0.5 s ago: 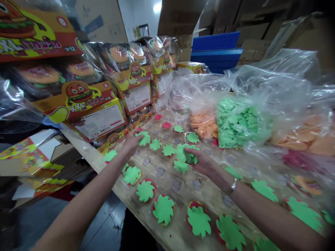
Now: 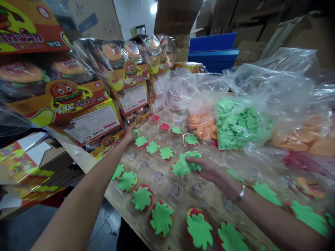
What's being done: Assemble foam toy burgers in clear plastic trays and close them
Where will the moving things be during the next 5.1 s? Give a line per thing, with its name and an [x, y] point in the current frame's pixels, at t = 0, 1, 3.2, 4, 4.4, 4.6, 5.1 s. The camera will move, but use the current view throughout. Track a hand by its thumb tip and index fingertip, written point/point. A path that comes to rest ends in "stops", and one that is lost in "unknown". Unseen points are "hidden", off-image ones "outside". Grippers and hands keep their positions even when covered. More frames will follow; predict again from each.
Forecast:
small bunch of green foam lettuce pieces: [186, 164] [207, 160] hidden hidden hidden hidden hidden
green foam lettuce piece: hidden hidden hidden [313, 147] outside outside outside
green foam lettuce piece: hidden hidden hidden hidden hidden [249, 116] [325, 207]
right hand: [186, 160]/[186, 160] [201, 154]/[202, 152] [224, 121]/[231, 116] [309, 141]/[305, 137] outside outside outside

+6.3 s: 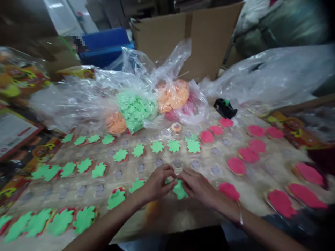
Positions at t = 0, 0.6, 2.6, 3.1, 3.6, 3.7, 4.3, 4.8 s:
handful of green foam lettuce pieces: hidden hidden hidden hidden [130, 100] [129, 100] [171, 145] [178, 158]
right hand: [184, 182]/[180, 184] [184, 181]/[182, 183] [203, 162]/[203, 164] [207, 162]/[206, 164] [202, 161]/[202, 167] [199, 159]/[200, 165] [188, 149]/[180, 147] [212, 162]/[207, 158]

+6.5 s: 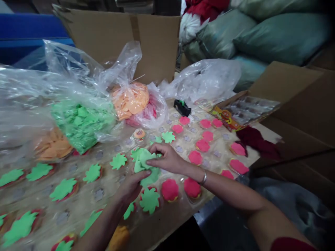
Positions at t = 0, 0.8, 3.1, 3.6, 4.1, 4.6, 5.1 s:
handful of green foam lettuce pieces: [147, 166] [140, 168] [146, 165] [156, 187] [158, 191] [160, 195] [159, 194]
green foam lettuce piece: hidden hidden hidden [177, 178] [193, 188] [196, 188] [198, 188]
left hand: [152, 172]/[151, 158] [144, 172]/[142, 159] [149, 168]/[149, 161] [160, 183]/[161, 178] unknown
right hand: [147, 161]/[150, 155] [174, 132]/[176, 133] [166, 142]/[164, 146] [180, 177]/[178, 170] [195, 189]/[189, 182] [177, 194]/[174, 187] [171, 191]/[167, 178]

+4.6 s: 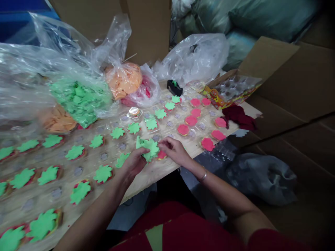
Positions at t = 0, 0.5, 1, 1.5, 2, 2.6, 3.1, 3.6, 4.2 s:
handful of green foam lettuce pieces: [148, 148] [148, 148] [145, 147] [137, 147] [144, 146] [146, 146] [158, 143] [157, 145] [161, 148]
green foam lettuce piece: hidden hidden [159, 135] [157, 150] [162, 151] stops
green foam lettuce piece: hidden hidden hidden hidden [159, 138] [180, 128] [183, 128] stops
left hand: [150, 151]/[152, 143] [150, 148]/[150, 144] [147, 149]/[147, 141] [141, 150]/[140, 139] [150, 147]/[148, 139] [152, 146]/[150, 139] [163, 150]/[162, 138] [159, 139]/[160, 138] [164, 146]/[163, 138]
right hand: [161, 147]/[160, 145] [156, 145]/[154, 138] [159, 140]/[160, 140] [160, 153]/[156, 143] [163, 137]/[164, 136] [183, 127]/[180, 123] [160, 139]/[163, 137] [161, 143]/[161, 140] [213, 139]/[213, 137]

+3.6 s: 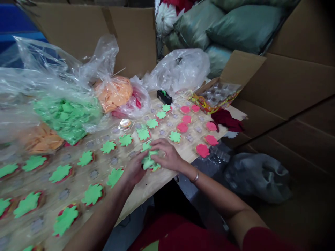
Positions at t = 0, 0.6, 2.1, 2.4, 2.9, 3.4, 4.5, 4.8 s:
handful of green foam lettuce pieces: [149, 158] [153, 160] [164, 156] [167, 162] [162, 162] hidden hidden hidden
green foam lettuce piece: hidden hidden hidden [177, 151] [207, 136] [211, 139] stops
green foam lettuce piece: hidden hidden hidden hidden hidden [171, 152] [180, 124] [180, 126]
left hand: [151, 151]/[152, 149] [156, 157]/[155, 148] [167, 153]/[163, 148] [173, 155]/[168, 150] [168, 153]/[164, 147] [173, 159]/[169, 135] [157, 152]/[154, 146] [156, 152]/[154, 146]
right hand: [153, 155]/[152, 151] [204, 144]/[204, 143] [173, 161]/[174, 156] [185, 145]/[183, 144] [212, 135]/[210, 132] [173, 150]/[169, 151] [181, 126]/[179, 125] [183, 124]/[183, 125]

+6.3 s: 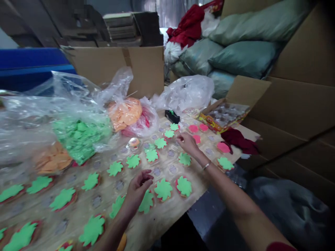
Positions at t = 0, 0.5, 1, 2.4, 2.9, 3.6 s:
small bunch of green foam lettuce pieces: hidden hidden hidden [52, 181] [63, 155] [118, 176]
left hand: [153, 180]/[151, 173] [86, 178]/[86, 175] [15, 240]/[21, 234] [50, 183]/[48, 173] [56, 154]/[66, 151] [117, 170]/[120, 167]
right hand: [178, 139]/[177, 139] [102, 145]/[99, 147] [79, 138]/[78, 130] [82, 133]/[78, 131] [72, 159]/[60, 153] [125, 181]/[125, 181]

